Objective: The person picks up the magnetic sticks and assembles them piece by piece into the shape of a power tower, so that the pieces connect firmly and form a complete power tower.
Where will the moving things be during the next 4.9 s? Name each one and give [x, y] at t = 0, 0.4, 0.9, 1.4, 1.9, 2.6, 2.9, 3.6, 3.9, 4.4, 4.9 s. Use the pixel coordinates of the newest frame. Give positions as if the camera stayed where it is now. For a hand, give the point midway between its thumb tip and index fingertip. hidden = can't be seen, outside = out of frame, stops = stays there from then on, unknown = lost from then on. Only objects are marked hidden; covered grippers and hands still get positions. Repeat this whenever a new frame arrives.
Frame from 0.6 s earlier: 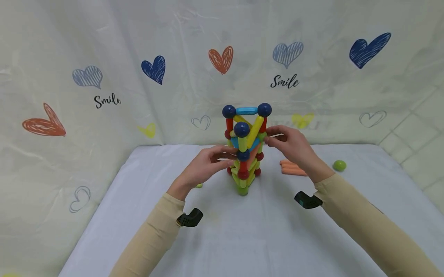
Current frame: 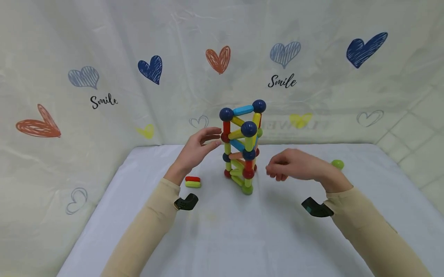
short lime green magnetic stick: [193, 185] [193, 185] [193, 185] [204, 203] [215, 223] [271, 129] [260, 116] [254, 116] stops
right hand: [272, 173] [237, 199] [203, 192] [199, 194] [224, 224] [276, 131] [267, 115] [263, 110] [262, 103] [258, 105] [266, 120]

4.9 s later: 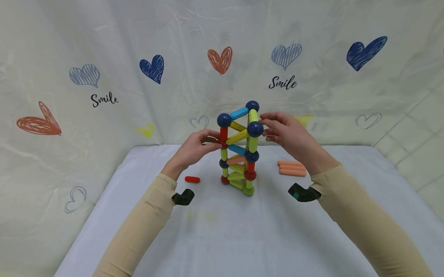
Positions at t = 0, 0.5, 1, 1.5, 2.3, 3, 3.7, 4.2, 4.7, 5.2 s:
short blue magnetic stick: [239, 113] [239, 113] [234, 112] [234, 112] [234, 112] [234, 112] [237, 122] [241, 126] stops
short lime green magnetic stick: [253, 116] [253, 116] [249, 113] [249, 113] [249, 113] [249, 112] [244, 113] stops
short red magnetic stick: [192, 179] [192, 179] [192, 179] [192, 179] [190, 189] [242, 177] [264, 145] [271, 131] [265, 124] [265, 123]
left hand: [227, 142] [228, 142] [227, 144] [226, 144] [226, 144] [226, 144] [243, 160] [231, 144] stops
right hand: [267, 121] [263, 161] [260, 176] [210, 191] [197, 196] [247, 181] [269, 147] [276, 130] [272, 124] [273, 122]

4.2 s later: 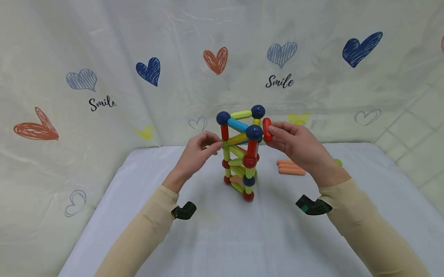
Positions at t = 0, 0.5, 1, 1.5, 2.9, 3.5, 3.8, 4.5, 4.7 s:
magnetic stick-and-ball tower: [240, 155] [240, 154] [240, 154] [240, 154] [240, 154] [240, 154] [241, 154] [252, 149] [253, 149]
short blue magnetic stick: [237, 125] [237, 125] [237, 125] [237, 125] [237, 125] [237, 125] [237, 126] [253, 123] [255, 123]
short red magnetic stick: [267, 129] [261, 123] [260, 121] [257, 121] [255, 120] [255, 120] [256, 120] [257, 112] [259, 112]
left hand: [228, 144] [228, 142] [228, 143] [228, 142] [250, 122] [231, 115] [230, 118] [243, 128] [245, 128]
right hand: [273, 128] [269, 123] [269, 120] [265, 121] [263, 120] [265, 131] [263, 140] [281, 126] [285, 132]

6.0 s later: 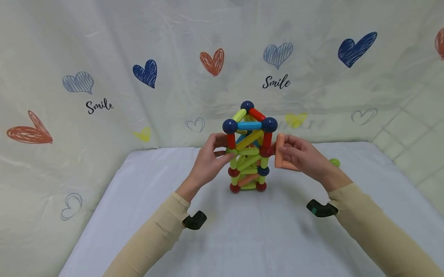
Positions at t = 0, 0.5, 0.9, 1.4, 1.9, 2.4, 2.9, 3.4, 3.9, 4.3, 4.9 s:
short red magnetic stick: [257, 115] [260, 120] [259, 120] [265, 119] stops
long peach magnetic stick: [280, 151] [282, 108] [258, 98] stops
long peach magnetic stick: [290, 166] [290, 166] [290, 166] [290, 166] [290, 166] [290, 166] [285, 166] [287, 173] [293, 146] [295, 111] [273, 108]
left hand: [237, 145] [233, 142] [233, 143] [242, 148] [241, 145] [238, 131] [238, 127] stops
right hand: [283, 146] [285, 109] [264, 98] [264, 101] [278, 106] [295, 165] [296, 171] [296, 175] [295, 145] [299, 109] [275, 106]

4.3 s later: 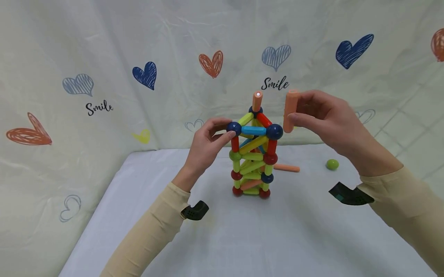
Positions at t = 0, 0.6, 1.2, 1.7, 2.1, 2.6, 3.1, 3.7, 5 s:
short blue magnetic stick: [254, 131] [254, 131] [254, 131] [254, 131] [254, 131] [254, 131] [254, 131] [254, 131] [266, 123]
short red magnetic stick: [264, 120] [264, 120] [264, 120] [264, 120] [264, 120] [264, 120] [264, 120] [262, 120] [254, 114]
long peach magnetic stick: [257, 102] [257, 102] [257, 100] [253, 97] [254, 97] [253, 98] [253, 98] [254, 98] [248, 98]
long peach magnetic stick: [291, 112] [270, 108] [268, 108] [266, 106] [265, 106] [266, 106] [266, 106] [266, 106] [268, 96]
long peach magnetic stick: [287, 168] [287, 168] [287, 168] [287, 168] [287, 168] [287, 168] [286, 168] [293, 153] [288, 120]
left hand: [238, 127] [238, 125] [264, 98] [260, 92] [260, 93] [240, 117] [238, 128] [238, 128] [240, 110]
right hand: [296, 110] [273, 107] [271, 108] [270, 109] [271, 109] [291, 134] [299, 173] [291, 163] [285, 129]

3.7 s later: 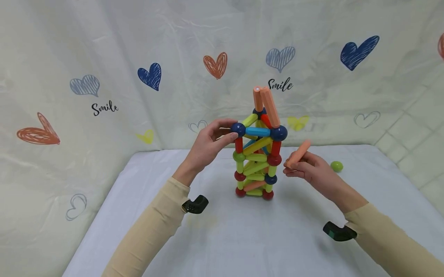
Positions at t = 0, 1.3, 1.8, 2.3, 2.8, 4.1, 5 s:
short blue magnetic stick: [258, 132] [270, 124] hidden hidden hidden [271, 122] [271, 122]
short red magnetic stick: [266, 121] [258, 115] [253, 116] stops
long peach magnetic stick: [258, 99] [252, 100] stops
long peach magnetic stick: [271, 107] [273, 97] stops
long peach magnetic stick: [298, 155] [291, 121] [271, 109] [266, 107] stops
green magnetic ball: [336, 166] [336, 166] [336, 166] [336, 166] hidden [336, 165] [286, 78]
left hand: [242, 129] [244, 111] [246, 114] [249, 109] [250, 108] [248, 109] [246, 112]
right hand: [294, 164] [289, 130] [273, 119] [269, 117] [266, 119] [344, 161] [293, 79]

